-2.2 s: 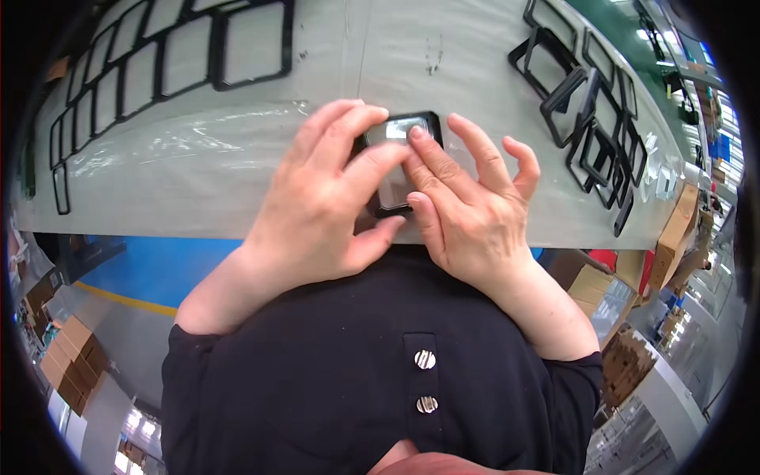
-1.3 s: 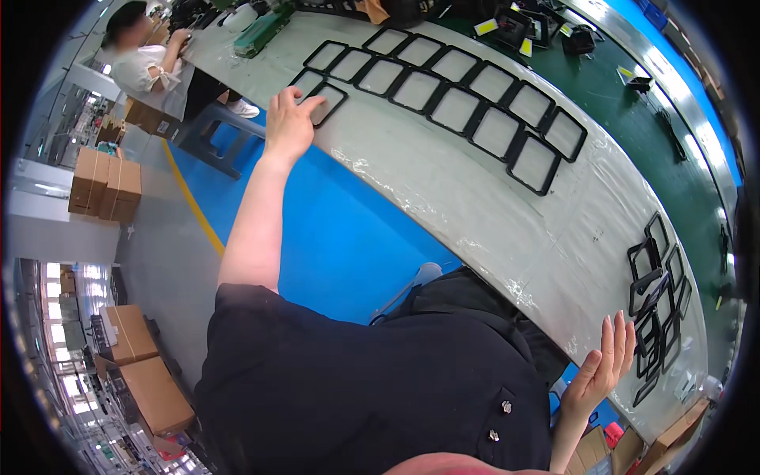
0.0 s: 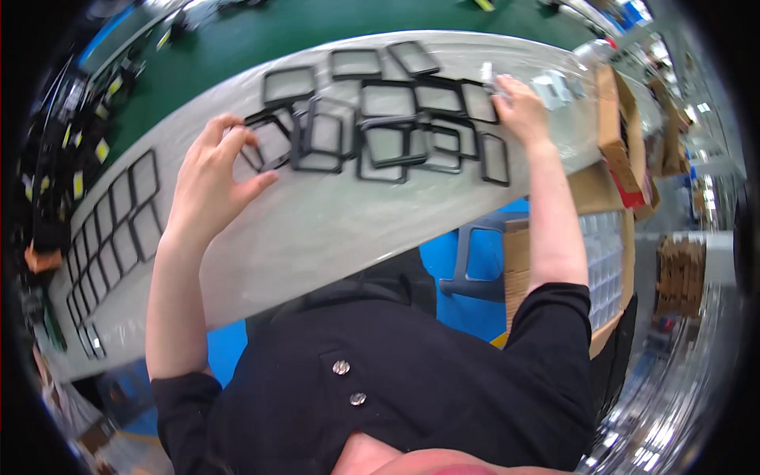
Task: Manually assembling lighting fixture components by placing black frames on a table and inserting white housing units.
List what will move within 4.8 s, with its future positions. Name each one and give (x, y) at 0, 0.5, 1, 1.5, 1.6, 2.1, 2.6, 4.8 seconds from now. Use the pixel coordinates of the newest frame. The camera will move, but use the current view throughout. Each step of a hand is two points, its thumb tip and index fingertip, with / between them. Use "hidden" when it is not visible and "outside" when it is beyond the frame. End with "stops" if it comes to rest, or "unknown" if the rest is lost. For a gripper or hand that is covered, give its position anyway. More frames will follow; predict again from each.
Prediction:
black rectangular frame: (265, 142) (222, 238) (223, 235) (215, 263) (214, 265) (210, 268) (210, 258) (105, 332)
black rectangular frame: (277, 128) (277, 128) (277, 128) (277, 128) (277, 128) (277, 128) (277, 128) (239, 185)
clear plastic lens: (496, 90) (333, 147) (237, 245) (225, 270) (219, 268) (199, 273) (204, 260) (105, 332)
left hand: (263, 176)/(246, 148) (240, 281)/(195, 220) (237, 268)/(197, 194) (245, 294)/(159, 239) (248, 296)/(160, 238) (249, 299)/(157, 243) (246, 286)/(176, 231) (237, 220)/(225, 172)
right hand: (496, 95)/(498, 76) (365, 158)/(359, 133) (244, 220)/(246, 185) (230, 253)/(235, 202) (225, 250)/(231, 200) (222, 256)/(230, 210) (239, 252)/(224, 199) (514, 120)/(515, 106)

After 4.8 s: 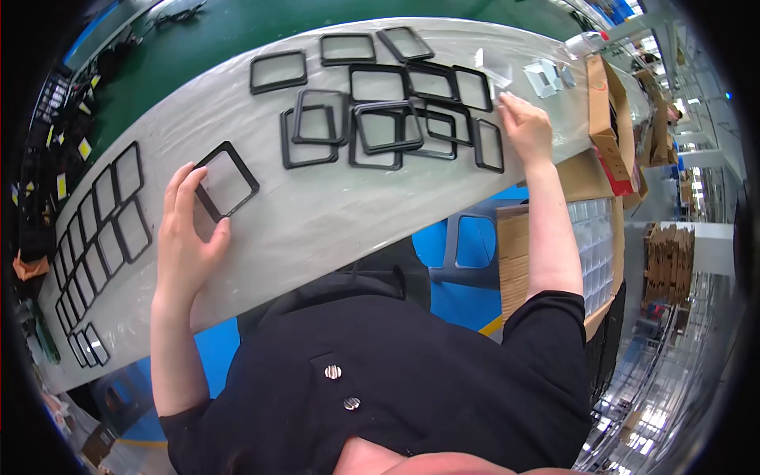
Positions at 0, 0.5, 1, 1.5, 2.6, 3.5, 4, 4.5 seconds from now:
black rectangular frame: (223, 182) (209, 224) (210, 221) (224, 238) (220, 250) (134, 333) (102, 339) (102, 337)
clear plastic lens: (503, 100) (504, 105) (518, 104) (280, 204) (225, 249) (134, 333) (102, 340) (102, 337)
left hand: (222, 218)/(209, 169) (220, 259)/(191, 212) (221, 259)/(190, 211) (250, 274)/(187, 215) (241, 283)/(181, 222) (146, 338)/(141, 319) (114, 342)/(104, 329) (105, 333)/(91, 343)
right hand: (502, 107)/(502, 93) (497, 111)/(505, 102) (509, 108)/(519, 91) (274, 197)/(273, 172) (257, 257)/(238, 212) (290, 266)/(278, 215) (318, 262)/(311, 206) (412, 234)/(409, 174)

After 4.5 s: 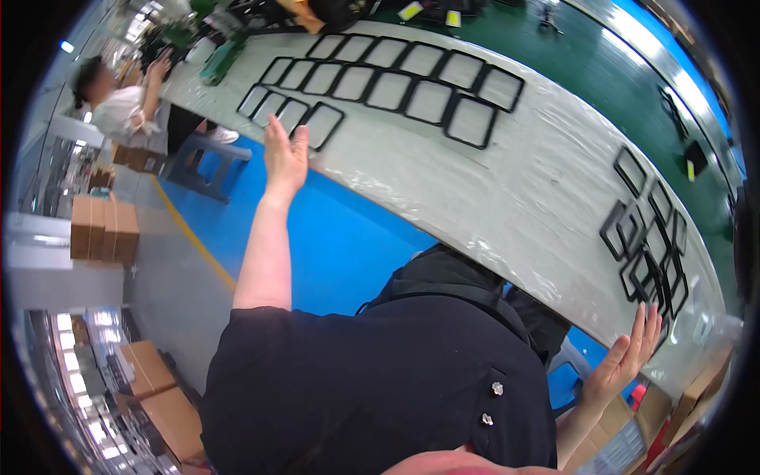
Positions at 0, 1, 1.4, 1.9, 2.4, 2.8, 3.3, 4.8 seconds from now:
black rectangular frame: (631, 228) (629, 221) (635, 213) (592, 244) (558, 224) (561, 234) (555, 238) (449, 197)
clear plastic lens: hidden (673, 314) (680, 316) (593, 237) (585, 237) (554, 237) (553, 239) (449, 197)
left hand: (302, 127)/(271, 115) (603, 236)/(612, 215) (619, 251)/(651, 179) (563, 308)/(616, 190) (541, 282)/(574, 173) (540, 294)/(566, 173) (536, 302)/(562, 179) (429, 222)/(447, 188)
right hand: (627, 336)/(645, 305) (666, 321)/(679, 314) (685, 314)/(684, 308) (610, 236)/(602, 230) (601, 250)/(608, 234) (562, 244)/(591, 210) (567, 240)/(578, 197) (560, 272)/(575, 240)

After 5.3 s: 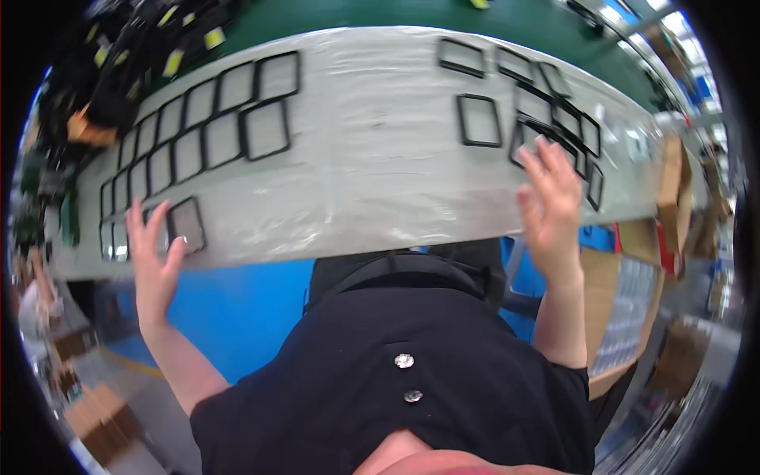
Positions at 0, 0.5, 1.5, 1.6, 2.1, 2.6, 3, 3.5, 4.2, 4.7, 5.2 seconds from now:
black rectangular frame: (479, 120) (481, 123) (400, 148) (383, 152) (385, 158) (400, 172) (404, 185) (393, 182) (377, 185) (244, 212) hidden
clear plastic lens: hidden hidden hidden hidden (639, 147) (405, 174) (407, 187) (393, 181) (377, 185) (244, 212) hidden
left hand: (180, 240)/(171, 201) (458, 150)/(486, 106) (405, 177)/(403, 109) (398, 179)/(376, 117) (399, 194)/(368, 112) (415, 223)/(362, 118) (419, 241)/(364, 126) (403, 229)/(362, 131) (373, 224)/(376, 179) (230, 249)/(236, 209) (421, 94)/(443, 70)
right hand: (527, 187)/(533, 153) (612, 170)/(621, 160) (619, 166)/(620, 158) (618, 163)/(618, 158) (641, 152)/(638, 146) (427, 169)/(429, 123) (408, 177)/(406, 127) (391, 178)/(415, 117) (392, 223)/(389, 184) (516, 189)/(517, 157) (610, 178)/(623, 163)

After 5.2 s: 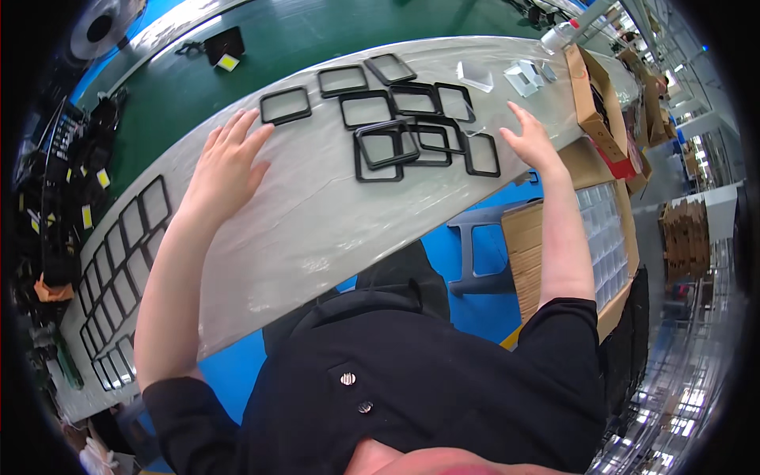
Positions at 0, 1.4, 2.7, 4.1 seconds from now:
black rectangular frame: (285, 106) (297, 229) (284, 246) (183, 173)
black rectangular frame: (342, 80) (342, 80) (342, 80) (300, 105)
clear plastic lens: hidden (302, 228) (287, 246) (182, 172)
left hand: (258, 165)/(267, 132) (298, 270)/(222, 201) (286, 281)/(251, 228) (307, 125)/(298, 119)
right hand: (503, 126)/(511, 103) (284, 223)/(286, 178) (291, 281)/(284, 242) (475, 90)/(477, 67)

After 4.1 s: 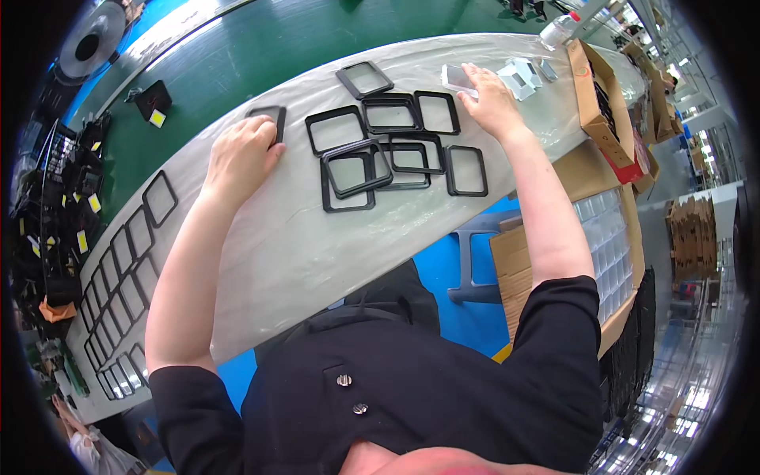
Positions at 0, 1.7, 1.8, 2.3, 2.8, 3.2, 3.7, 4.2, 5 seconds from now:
black rectangular frame: (264, 128) (227, 289) (227, 289) (229, 281) (234, 270) (174, 249) (167, 256) stops
black rectangular frame: (336, 129) (336, 129) (336, 129) (336, 129) (336, 129) (336, 129) (336, 129) (282, 157) (256, 216)
clear plastic lens: (460, 80) (242, 284) (242, 285) (232, 280) (237, 269) (174, 248) (167, 256) stops
clear plastic lens: hidden hidden hidden hidden hidden hidden (459, 79) (468, 77) (284, 211)
left hand: (277, 146)/(267, 141) (265, 315)/(164, 250) (266, 316)/(162, 254) (264, 307)/(177, 243) (256, 291)/(203, 239) (189, 270)/(153, 222) (296, 169)/(305, 133) (274, 182)/(257, 170) (279, 239)/(224, 181)
right hand: (462, 92)/(464, 67) (239, 280)/(237, 226) (238, 282)/(236, 227) (243, 273)/(237, 207) (256, 305)/(252, 270) (353, 208)/(347, 162) (471, 96)/(469, 74) (475, 81)/(470, 68) (277, 195)/(283, 174)

